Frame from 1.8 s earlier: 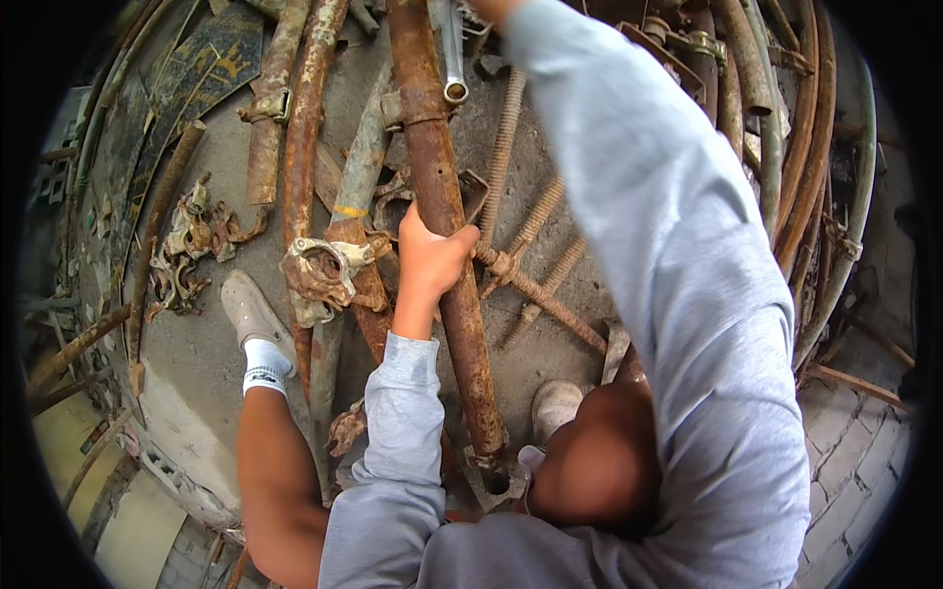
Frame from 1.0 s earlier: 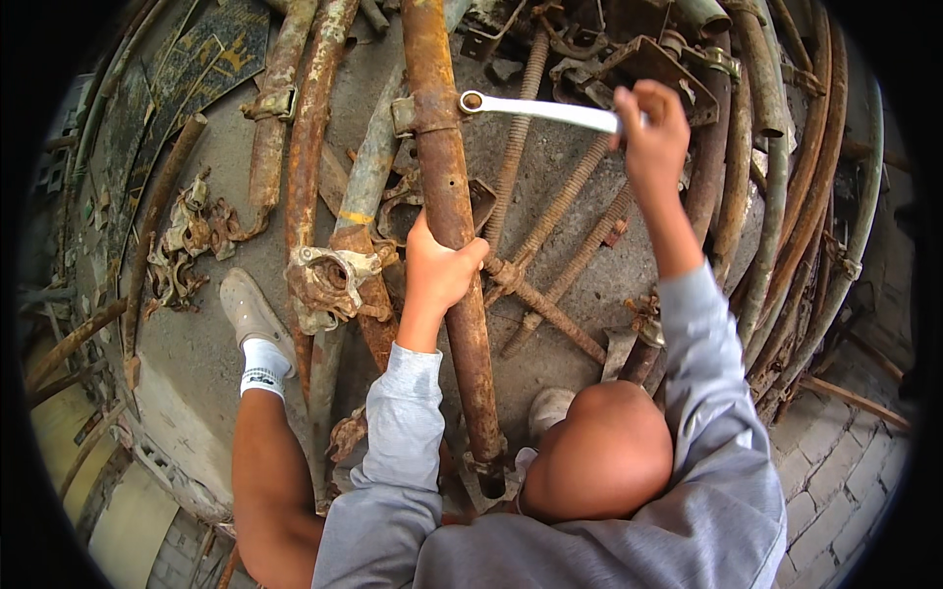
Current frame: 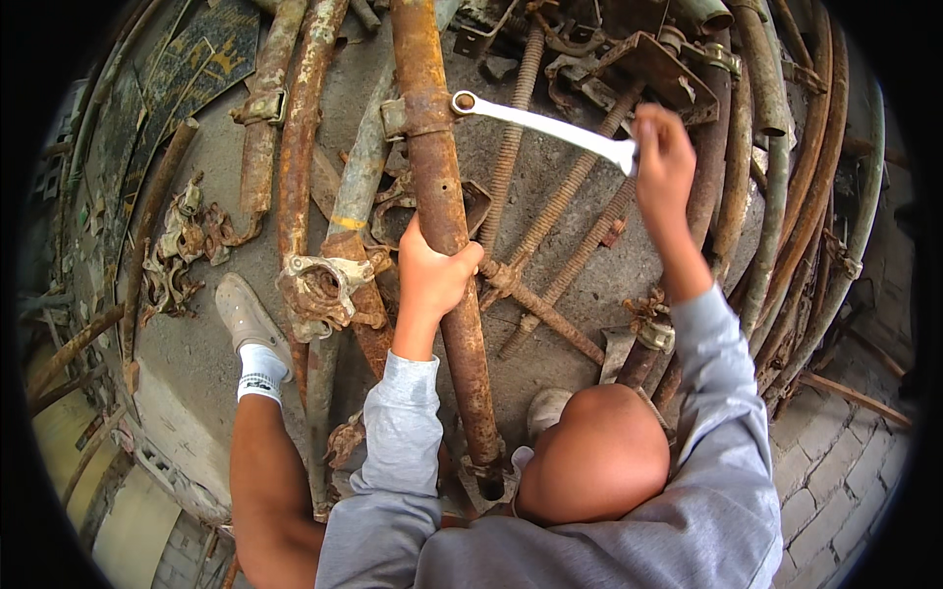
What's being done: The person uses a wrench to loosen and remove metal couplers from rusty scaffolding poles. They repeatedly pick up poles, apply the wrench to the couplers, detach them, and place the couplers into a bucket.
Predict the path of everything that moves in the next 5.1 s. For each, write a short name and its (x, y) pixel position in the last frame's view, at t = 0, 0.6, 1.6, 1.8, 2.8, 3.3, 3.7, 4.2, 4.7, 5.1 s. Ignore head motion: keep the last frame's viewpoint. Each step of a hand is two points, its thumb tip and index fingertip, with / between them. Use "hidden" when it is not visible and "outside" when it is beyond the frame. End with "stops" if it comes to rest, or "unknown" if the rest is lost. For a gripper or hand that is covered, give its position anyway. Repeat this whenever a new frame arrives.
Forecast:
silver ring wrench: (548, 127) (386, 104) (484, 44) (375, 94) (556, 118) (507, 139) (460, 162) (485, 172) (492, 184) (575, 117)
long rusty scaffolding pole: (433, 155) (416, 75) (440, 157) (414, 63) (443, 165) (438, 186) (434, 149) (434, 157) (435, 162) (443, 165)
left hand: (474, 244)/(458, 223) (469, 242)/(457, 224) (478, 243)/(461, 219) (478, 236)/(452, 204) (479, 240)/(461, 221) (478, 238)/(458, 216) (473, 237)/(458, 219) (486, 233)/(463, 208) (476, 236)/(454, 213) (483, 234)/(463, 218)
right hand: (644, 121)/(635, 115) (262, 153)/(268, 129) outside (238, 125)/(261, 102) (611, 149)/(614, 114) (285, 67)/(290, 30) (396, 307)/(424, 284) (490, 252)/(487, 193) (492, 233)/(477, 200) (552, 164)/(550, 167)

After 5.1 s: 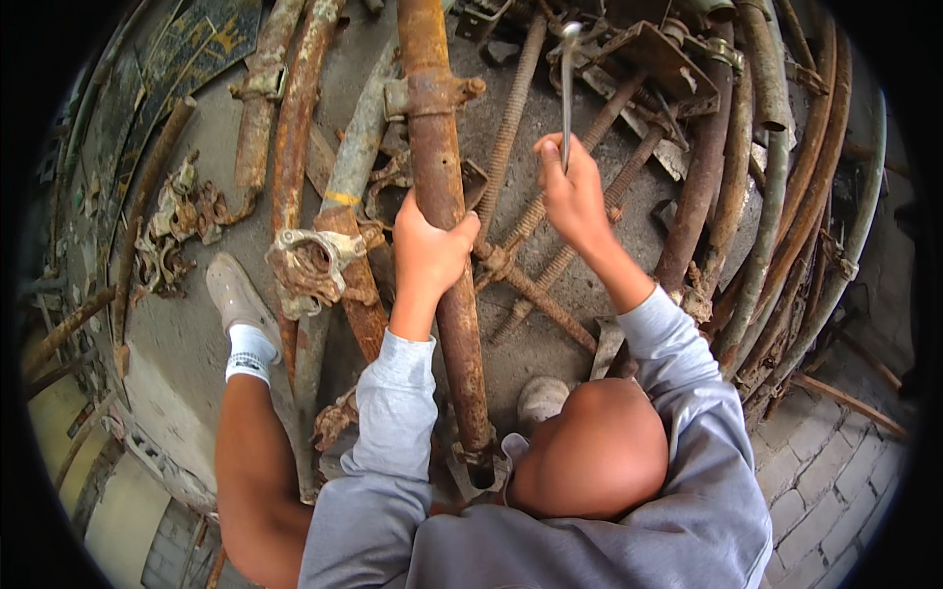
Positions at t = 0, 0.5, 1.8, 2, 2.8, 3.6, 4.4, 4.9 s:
silver ring wrench: (567, 100) (530, 121) (609, 215) (537, 143) (197, 384) (223, 258) (195, 137) (186, 182)
long rusty scaffolding pole: (433, 147) (430, 140) (437, 100) (406, 105) hidden hidden hidden hidden
rusty scaffold coupler: (427, 94) (427, 94) (427, 94) (427, 94) (209, 298) (171, 276) (170, 283) (157, 281)
left hand: (472, 216)/(452, 200) (462, 215)/(439, 199) (488, 230)/(468, 214) (450, 244)/(429, 227) (264, 253)/(325, 245) (192, 263)/(186, 266) (184, 276)/(197, 291) (170, 275)/(181, 282)
right hand: (543, 147)/(541, 150) (533, 173)/(538, 190) (603, 258)/(601, 265) (497, 180)/(526, 180) (253, 423)/(222, 398) (210, 308)/(239, 326) (178, 168)/(205, 182) (181, 200)/(197, 174)

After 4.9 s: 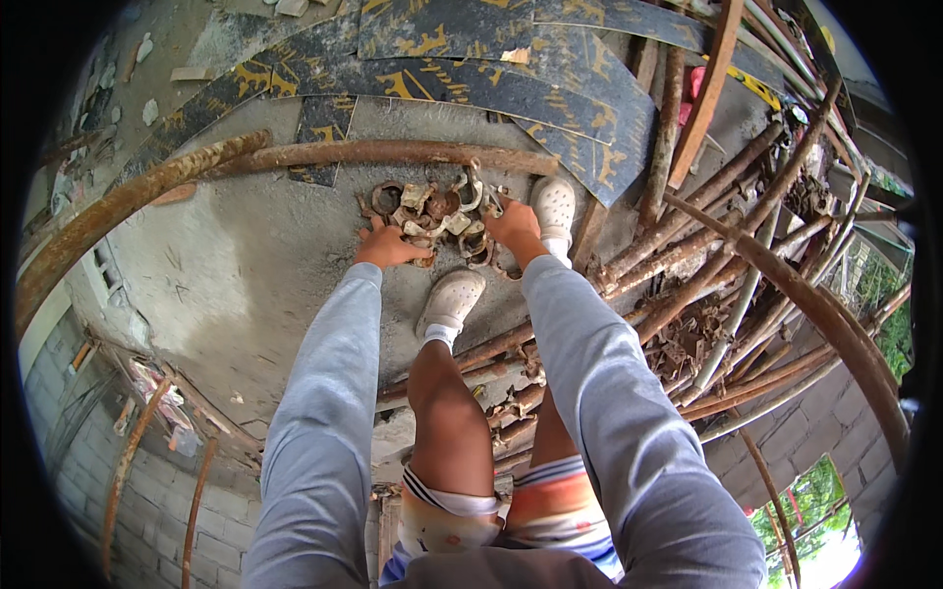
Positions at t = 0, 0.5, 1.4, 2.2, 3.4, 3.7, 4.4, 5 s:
silver ring wrench: (491, 199) (467, 185) (498, 211) (654, 191) (619, 213) outside hidden hidden
large bunch of rusty couplers: (413, 214) (407, 214) (406, 232) (355, 154) hidden hidden hidden hidden
small bunch of pale couplers: (469, 214) (468, 221) (498, 242) (645, 229) (575, 201) outside hidden hidden
left hand: (428, 256)/(394, 235) (426, 253)/(394, 227) (427, 272)/(401, 251) (348, 160)/(347, 166) unknown
right hand: (487, 219)/(500, 201) (479, 227)/(478, 190) (507, 262)/(507, 218) (632, 233)/(639, 198) (575, 218)/(603, 215) outside unknown

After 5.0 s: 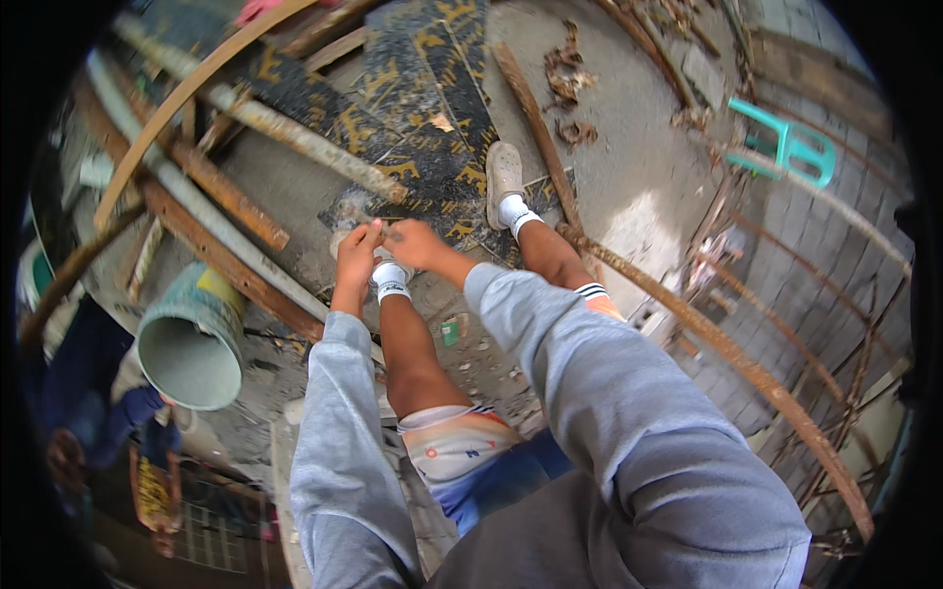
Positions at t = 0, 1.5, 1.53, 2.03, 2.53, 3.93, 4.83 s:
silver ring wrench: hidden (560, 134) (560, 135) (568, 142) (581, 149) (177, 338) (458, 150)
bunch of metal couplers: (564, 77) (548, 78) (550, 77) (550, 83) (563, 61) (208, 337) hidden
dark rusty coupler: (576, 133) (598, 130) (598, 130) (607, 137) (613, 142) (167, 425) hidden
left hand: (375, 221)/(382, 228) (552, 98)/(536, 73) (553, 96)/(541, 73) (551, 90)/(545, 76) (570, 77)/(556, 65) (208, 371)/(217, 374) (299, 236)/(305, 233)
right hand: (384, 243)/(390, 241) (548, 149)/(559, 150) (547, 150)/(559, 152) (553, 154)/(566, 158) (562, 163)/(575, 166) (217, 370)/(216, 348) (403, 173)/(411, 178)

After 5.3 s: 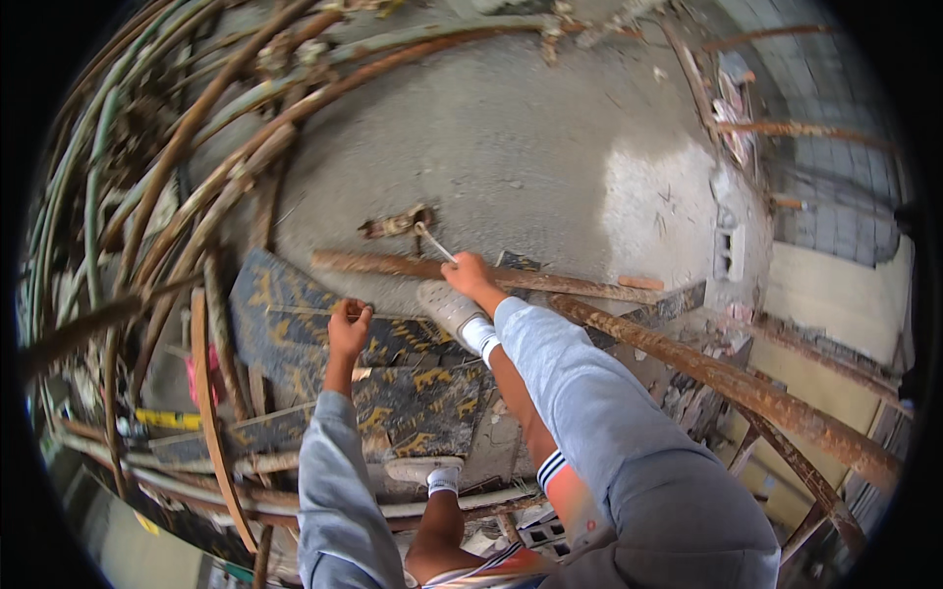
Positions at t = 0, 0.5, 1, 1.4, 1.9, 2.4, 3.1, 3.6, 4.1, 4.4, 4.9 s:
silver ring wrench: (438, 244) (511, 287) (473, 281) (406, 348) (359, 464) (365, 461) (347, 476) (346, 424) (424, 237) (480, 239) (539, 237)
open rusty coupler: (401, 224) (404, 223) (389, 273) (343, 468) outside hidden hidden hidden hidden hidden hidden
left hand: (368, 310)/(363, 306) (418, 231)/(400, 220) (383, 284)/(377, 270) (350, 472)/(335, 463) outside (380, 541)/(386, 540) (381, 531)/(383, 529) (347, 459)/(352, 455) (294, 322)/(297, 319) (300, 266)/(308, 278) (329, 214)/(329, 217)
right hand: (445, 267)/(455, 269) (511, 297)/(518, 306) (477, 302)/(486, 307) (423, 368)/(438, 364) (378, 475)/(386, 462) (385, 466)/(393, 460) (367, 478)/(375, 474) (369, 427)/(372, 425) (446, 254)/(448, 253) (500, 251)/(503, 253) (557, 253)/(558, 260)

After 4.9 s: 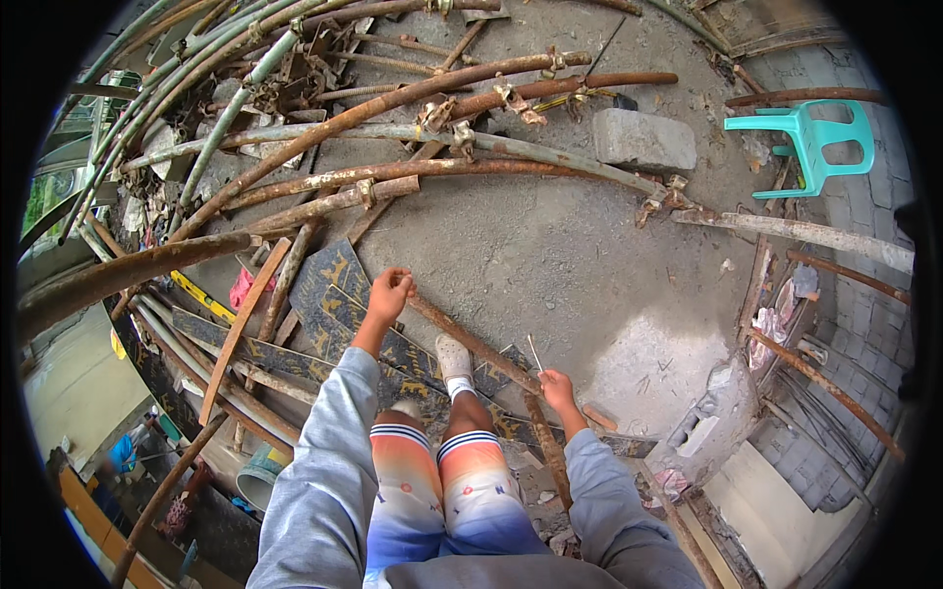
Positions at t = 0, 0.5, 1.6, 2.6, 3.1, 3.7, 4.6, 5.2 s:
silver ring wrench: (535, 355) (532, 304) (567, 146) (560, 78) (553, 116) (548, 129) (555, 121) (565, 119)
short rusty pole with couplers: (538, 91) (538, 91) (542, 104) (528, 82) (541, 106) (543, 127) (544, 133) (550, 128)
left hand: (409, 276)/(408, 275) (403, 242)/(404, 247) (481, 134)/(474, 119) (475, 91)/(477, 84) (488, 127)/(481, 110) (499, 146)/(497, 139) (521, 141)/(519, 139) (524, 138)/(523, 138)
right hand: (539, 373)/(538, 376) (537, 323)/(536, 331) (577, 158)/(575, 163) (572, 100)/(569, 100) (567, 128)/(566, 128) (569, 140)/(560, 129) (577, 135)/(568, 123) (583, 129)/(578, 119)

